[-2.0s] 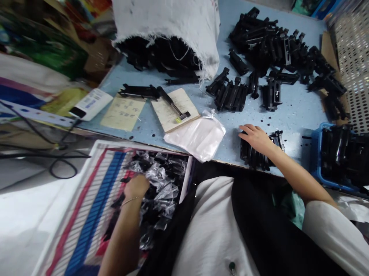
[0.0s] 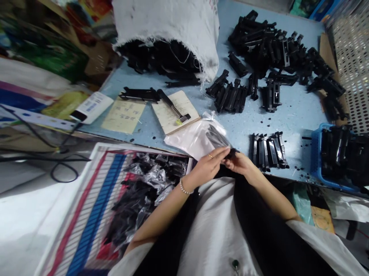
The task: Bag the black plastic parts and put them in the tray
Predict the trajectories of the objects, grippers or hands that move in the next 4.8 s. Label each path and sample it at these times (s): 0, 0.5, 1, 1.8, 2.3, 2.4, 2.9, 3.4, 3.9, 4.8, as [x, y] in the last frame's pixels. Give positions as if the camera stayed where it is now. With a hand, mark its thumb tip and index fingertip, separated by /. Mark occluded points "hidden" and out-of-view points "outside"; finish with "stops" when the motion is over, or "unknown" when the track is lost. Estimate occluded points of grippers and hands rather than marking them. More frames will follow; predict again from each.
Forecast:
black plastic part: [219, 142] [128, 161] hidden hidden hidden hidden hidden hidden hidden hidden
black plastic part: [258, 151] [258, 152] [255, 149] [233, 135] [232, 148] [229, 147] [190, 149] hidden hidden hidden
black plastic part: [270, 152] [270, 152] [270, 152] [270, 152] [270, 152] [270, 152] [270, 152] [263, 152] [245, 137] [222, 151]
clear plastic bag: [205, 139] [125, 162] hidden hidden hidden hidden hidden hidden hidden hidden
clear plastic bag: hidden [197, 138] [197, 138] [198, 137] [197, 136] [200, 137] [187, 148] [147, 162] hidden hidden
left hand: [216, 158]/[228, 145] [153, 163]/[154, 164] [217, 145]/[217, 148] [204, 145]/[211, 144] [209, 151]/[216, 130] [213, 157]/[224, 137] [197, 171]/[199, 161] [161, 160]/[160, 159] [209, 135]/[207, 139] [198, 147]/[205, 130]
right hand: [225, 153]/[223, 157] [259, 147]/[258, 146] [256, 156]/[258, 154] [236, 142]/[234, 144] [230, 153]/[225, 156] [228, 151]/[224, 155] [228, 161]/[223, 156] [267, 159]/[270, 156] [243, 147]/[242, 145] [222, 152]/[216, 159]

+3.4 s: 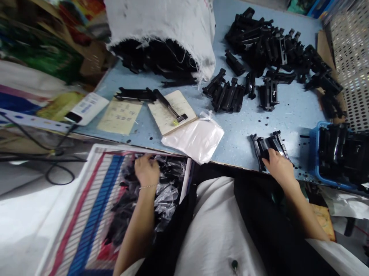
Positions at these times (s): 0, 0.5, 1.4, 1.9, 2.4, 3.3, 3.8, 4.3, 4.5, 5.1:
black plastic part: [261, 151] [241, 137] [217, 151] [190, 150] hidden hidden hidden hidden hidden hidden
black plastic part: [279, 146] [279, 146] [279, 146] [279, 146] [262, 142] [221, 122] [216, 120] [222, 141] [211, 142] hidden
clear plastic bag: [195, 139] [195, 138] [196, 136] [187, 144] [140, 163] hidden hidden hidden hidden hidden
clear plastic bag: hidden hidden hidden hidden [195, 139] [193, 139] [193, 139] [194, 138] [196, 137] [103, 199]
left hand: [158, 161]/[158, 159] [206, 135]/[204, 139] [195, 147]/[201, 130] [200, 169]/[202, 158] [160, 156]/[159, 155] [206, 137]/[205, 140] [204, 138]/[205, 139] [192, 139]/[197, 126] [200, 154]/[210, 134] [157, 174]/[154, 178]
right hand: [265, 158]/[268, 154] [240, 146]/[239, 144] [220, 152]/[214, 159] [230, 158]/[226, 150] [263, 150]/[255, 147] [224, 132]/[224, 133] [218, 131]/[220, 132] [225, 148]/[222, 149] [214, 149]/[213, 150] [243, 125]/[242, 120]

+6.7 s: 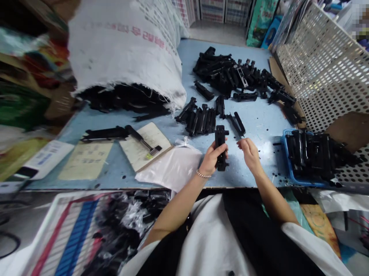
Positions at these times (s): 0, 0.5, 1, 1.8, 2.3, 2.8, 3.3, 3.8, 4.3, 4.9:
black plastic part: [220, 147] [214, 153] [232, 169] stops
black plastic part: [236, 124] [236, 124] [237, 120] [218, 150] [223, 166] stops
black plastic part: [212, 120] [212, 120] [212, 120] [212, 120] [211, 119] [211, 146] [209, 149] [221, 163] [226, 167] [226, 167]
black plastic part: [220, 107] [220, 107] [220, 107] [220, 107] [220, 107] [220, 107] [220, 107] [220, 104] [210, 142] [205, 152]
left hand: [227, 144]/[227, 139] [218, 146]/[221, 146] [234, 160]/[232, 150] [220, 140]/[216, 130] [221, 158]/[221, 150] [211, 137]/[211, 132] [208, 138]/[211, 138] [218, 158]/[217, 148] [205, 131]/[211, 127] [199, 133]/[204, 138]
right hand: [240, 142]/[235, 146] [220, 171]/[222, 168] [241, 121]/[241, 119] [229, 150]/[225, 153] [211, 122]/[216, 120] [220, 142]/[219, 143] [213, 165]/[217, 164] [219, 111]/[224, 104] [230, 144]/[223, 153] [209, 170]/[214, 165]

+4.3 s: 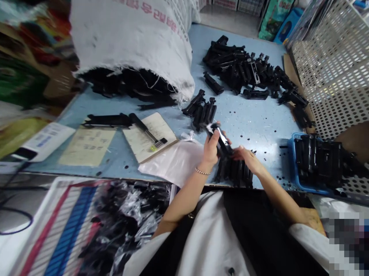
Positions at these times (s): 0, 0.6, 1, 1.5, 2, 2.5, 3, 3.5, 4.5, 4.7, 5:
black plastic part: [247, 173] [247, 173] [247, 173] [247, 173] [247, 173] [255, 171] [261, 153] stops
black plastic part: [220, 140] [214, 151] [216, 159] [218, 159] [221, 159] [224, 158] stops
black plastic part: [210, 112] [210, 112] [209, 113] [213, 136] [223, 149] [209, 165] [214, 176] [217, 143] [196, 168] [183, 162] [100, 216]
clear plastic bag: [174, 162] [174, 162] [174, 162] [174, 162] [174, 162] [174, 162] [174, 162] [176, 162] [172, 163] [174, 165] [95, 220]
left hand: [217, 129]/[220, 124] [210, 130]/[213, 135] [215, 149]/[215, 149] [208, 129]/[217, 130] [227, 146]/[224, 147] [217, 158]/[214, 161] [226, 163]/[226, 176] [193, 163]/[193, 166] [181, 176]/[187, 156] [196, 193]/[206, 175] [132, 211]/[131, 208]
right hand: [240, 144]/[230, 152] [216, 169]/[221, 164] [208, 116]/[212, 112] [221, 135]/[221, 142] [234, 135]/[229, 144] [249, 161]/[251, 152] [237, 167]/[228, 157] [217, 162]/[216, 156] [202, 168]/[197, 181] [189, 187]/[191, 178] [224, 161]/[231, 156]

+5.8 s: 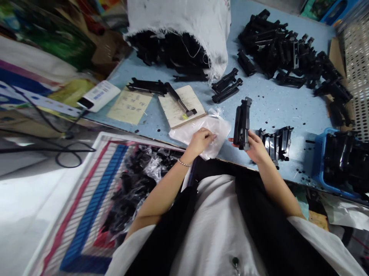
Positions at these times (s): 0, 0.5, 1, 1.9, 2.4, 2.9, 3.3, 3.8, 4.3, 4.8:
black plastic part: [263, 147] [263, 147] [263, 147] [263, 147] [263, 147] [257, 145] [254, 138] [234, 125] [233, 124] [231, 147]
black plastic part: [242, 123] [234, 144] [227, 145] [227, 149] [199, 145] hidden hidden hidden hidden hidden
clear plastic bag: [202, 135] [201, 135] [201, 134] [203, 133] [197, 141] [149, 147] hidden hidden hidden hidden
left hand: [215, 136]/[212, 140] [203, 135]/[212, 126] [201, 145]/[207, 125] [205, 149]/[202, 125] [206, 168]/[211, 154] [167, 144]/[166, 136] [214, 136]/[214, 139] [218, 139]/[215, 140] [213, 136]/[215, 136] [205, 135]/[212, 121]
right hand: [243, 133]/[240, 134] [234, 151]/[231, 154] [230, 153]/[229, 155] [228, 155]/[222, 158] [225, 165]/[218, 158] [258, 154]/[262, 145] [254, 145]/[252, 139] [234, 133]/[232, 134] [232, 132]/[230, 134] [232, 153]/[223, 155]

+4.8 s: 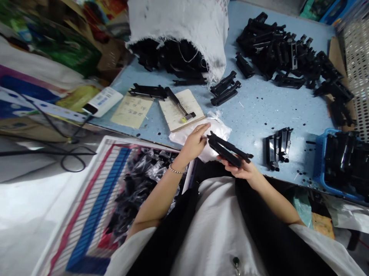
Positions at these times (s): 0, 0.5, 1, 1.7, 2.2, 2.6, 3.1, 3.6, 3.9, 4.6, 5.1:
black plastic part: [285, 144] [285, 144] [285, 144] [285, 144] [285, 144] [285, 144] [285, 144] [285, 144] [288, 138] [255, 133] [231, 124]
black plastic part: [272, 151] [272, 151] [272, 151] [254, 153] [245, 125] [238, 139] [227, 147] [217, 145] [137, 156] hidden hidden
black plastic part: [228, 150] [228, 143] [213, 139] hidden hidden hidden hidden hidden hidden hidden hidden
clear plastic bag: [201, 136] [202, 136] [209, 137] hidden hidden hidden hidden hidden hidden hidden hidden
clear plastic bag: hidden hidden hidden [202, 135] [201, 136] [201, 135] [202, 136] [210, 139] [132, 156] hidden hidden
left hand: [204, 137]/[211, 124] [207, 154]/[217, 139] [221, 172]/[228, 158] [215, 146]/[212, 143] [216, 139]/[216, 141] [204, 140]/[214, 134] [202, 149]/[210, 131] [224, 173]/[235, 159] [156, 160]/[155, 158] [218, 138]/[216, 141] [207, 138]/[213, 140]
right hand: [230, 155]/[222, 158] [226, 147]/[222, 148] [221, 161]/[219, 154] [261, 143]/[256, 142] [241, 138]/[236, 141] [236, 151]/[233, 152] [228, 152]/[223, 154] [220, 160]/[220, 160] [277, 141]/[271, 134] [260, 140]/[257, 137] [229, 135]/[230, 136]

